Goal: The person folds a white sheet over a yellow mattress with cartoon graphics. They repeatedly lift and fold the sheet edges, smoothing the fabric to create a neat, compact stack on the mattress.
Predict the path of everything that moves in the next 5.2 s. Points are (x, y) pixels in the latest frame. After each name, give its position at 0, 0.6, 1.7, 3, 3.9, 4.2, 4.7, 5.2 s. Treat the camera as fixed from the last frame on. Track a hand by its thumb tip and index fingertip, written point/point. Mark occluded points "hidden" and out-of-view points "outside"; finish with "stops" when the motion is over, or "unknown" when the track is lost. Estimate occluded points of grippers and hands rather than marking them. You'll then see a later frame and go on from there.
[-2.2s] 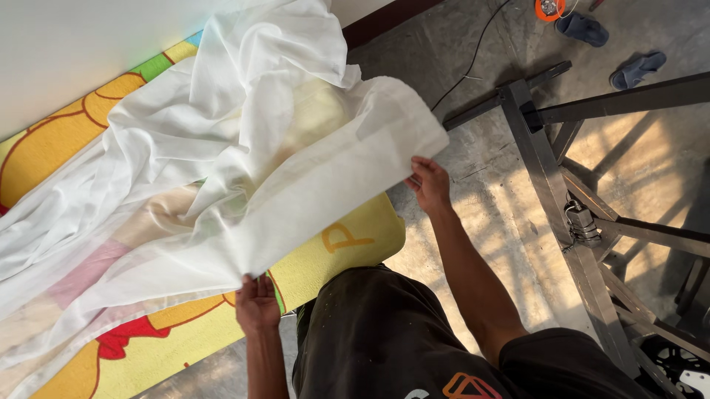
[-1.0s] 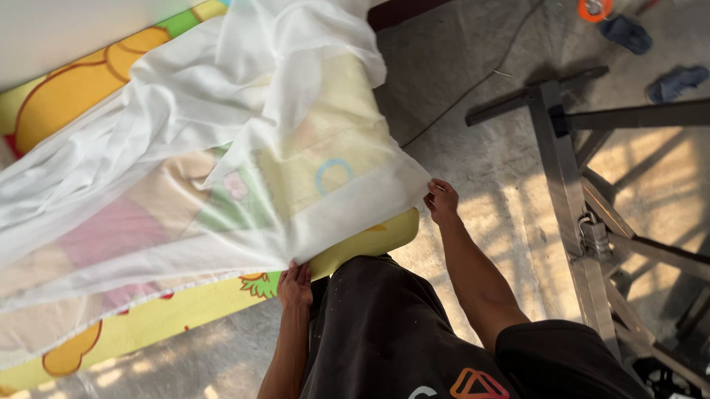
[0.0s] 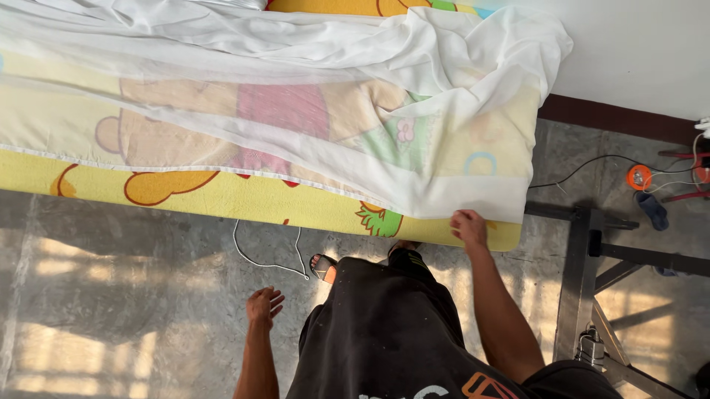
white sheer sheet: (272, 105) (276, 107) (283, 105) (285, 98) (275, 102) stops
left hand: (272, 282)/(273, 283) (310, 169)/(305, 187) (296, 186)/(298, 190) (287, 171)/(284, 175) (267, 191)/(248, 202) (246, 181)/(243, 195) (223, 187)/(226, 188) (223, 172)/(222, 179)
right hand: (455, 212)/(455, 212) (435, 206)/(433, 218) (431, 214)/(430, 221) (436, 213)/(438, 215) (435, 214)/(435, 217) (444, 215)/(442, 221) (444, 213)/(444, 219) (445, 213)/(447, 217)

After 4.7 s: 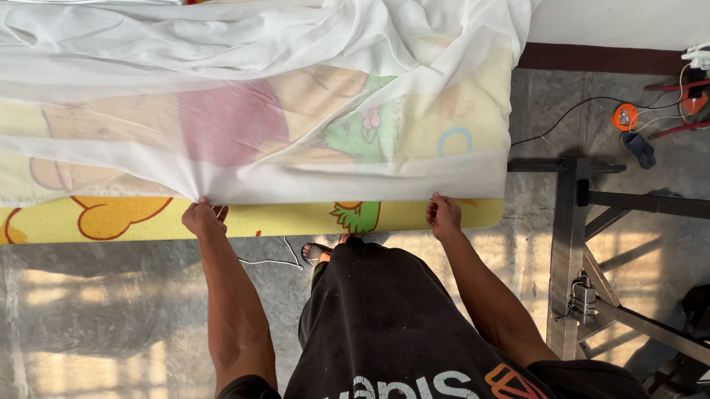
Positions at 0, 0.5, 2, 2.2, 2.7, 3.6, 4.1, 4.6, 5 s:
white sheer sheet: (244, 98) (243, 98) (243, 98) (246, 98) (271, 110) (290, 98) (293, 98) (300, 91) (300, 89)
left hand: (201, 198)/(205, 198) (198, 183)/(199, 190) (252, 198)/(247, 207) (272, 194)/(276, 204) (265, 195)/(264, 199) (283, 204)/(285, 213) (304, 196)/(304, 203) (305, 186)/(304, 190) (305, 182)/(303, 187)
right hand: (436, 195)/(437, 201) (436, 194)/(439, 198) (440, 196)/(441, 202) (448, 193)/(448, 200) (474, 188)/(475, 196) (504, 197)/(492, 204) (507, 187)/(503, 192) (504, 192)/(503, 193) (512, 189)/(505, 189)

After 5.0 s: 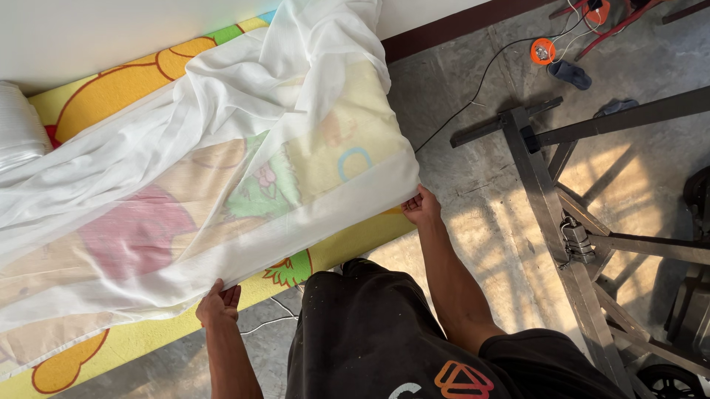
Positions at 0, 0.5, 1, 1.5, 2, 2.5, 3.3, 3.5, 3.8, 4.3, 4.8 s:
white sheer sheet: (189, 186) (188, 187) (189, 186) (187, 186) (190, 181) (184, 193) (113, 249) (122, 260) (122, 260) (112, 275) (46, 296)
left hand: (218, 279)/(220, 283) (223, 280)/(225, 283) (218, 282)/(219, 285) (225, 284)/(225, 286) (196, 270)/(197, 268) (226, 288)/(225, 288) (229, 369)/(234, 369) outside outside outside outside
right hand: (419, 185)/(415, 186) (420, 176)/(419, 178) (417, 176)/(415, 180) (424, 179)/(423, 182) (434, 151)/(440, 148) (420, 182)/(421, 180) (411, 168)/(421, 166) (367, 185)/(378, 179) (280, 255)/(282, 246) (183, 311)/(185, 302) (109, 338)/(120, 326)

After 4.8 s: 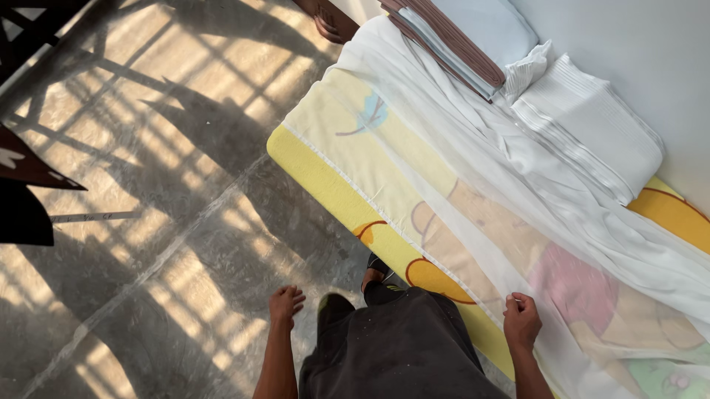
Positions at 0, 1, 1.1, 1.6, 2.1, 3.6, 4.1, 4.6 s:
white sheer sheet: (516, 227) (489, 179) (493, 174) (493, 181) (497, 181) (457, 130) (446, 125) (428, 81)
left hand: (294, 283)/(295, 284) (369, 88)/(368, 93) (367, 85)/(366, 90) (349, 86)/(348, 92) (329, 112)/(332, 117) (300, 54)/(301, 59) (297, 49)/(294, 52) (307, 85)/(306, 95)
right hand: (508, 293)/(512, 293) (523, 297)/(514, 297) (525, 295)/(513, 294) (523, 299)/(516, 300) (517, 302)/(516, 303) (329, 160)/(330, 162) (326, 105)/(320, 108) (334, 86)/(335, 91)

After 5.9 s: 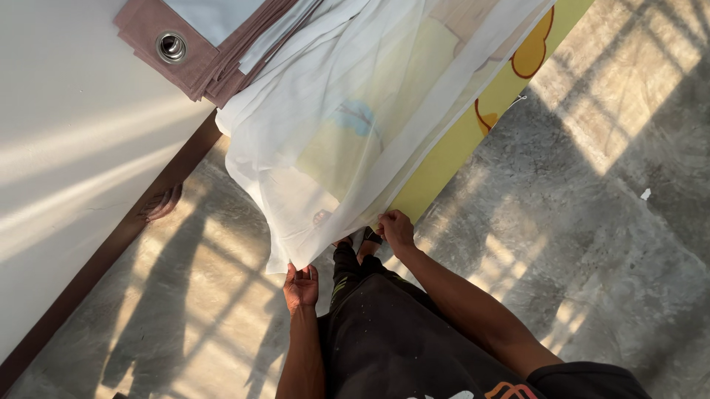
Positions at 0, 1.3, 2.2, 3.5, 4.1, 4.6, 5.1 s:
white sheer sheet: (377, 100) (382, 79) (356, 79) (354, 64) (358, 51) (375, 45) (392, 33)
left hand: (287, 265)/(292, 261) (289, 268)/(302, 262) (288, 275)/(294, 275) (298, 176)/(299, 177) (287, 187)/(272, 192) (297, 198)/(292, 198) (278, 192)/(276, 192)
right hand: (381, 217)/(381, 222) (362, 226)/(358, 224) (344, 184)/(347, 189) (344, 218)/(344, 217) (355, 214)/(353, 214) (361, 215)/(358, 211) (344, 204)/(341, 202)

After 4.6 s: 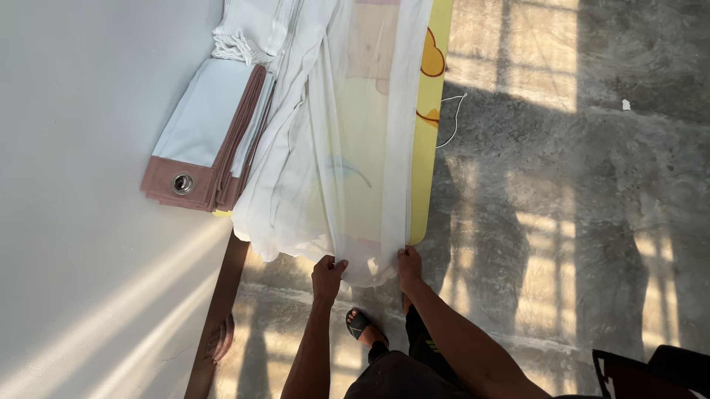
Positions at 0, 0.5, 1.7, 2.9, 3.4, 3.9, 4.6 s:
white sheer sheet: (338, 116) (347, 101) (377, 74) (375, 62) (375, 64) (384, 43) (379, 63)
left hand: (344, 258)/(339, 262) (326, 262)/(323, 264) (418, 171)/(411, 166) (414, 124)/(409, 123) (422, 122)/(422, 123) (424, 105)/(427, 104) (441, 124)/(441, 126)
right hand: (400, 246)/(396, 245) (382, 242)/(379, 243) (563, 110)/(557, 116) outside/(438, 2) outside outside (447, 2)/(449, 5)

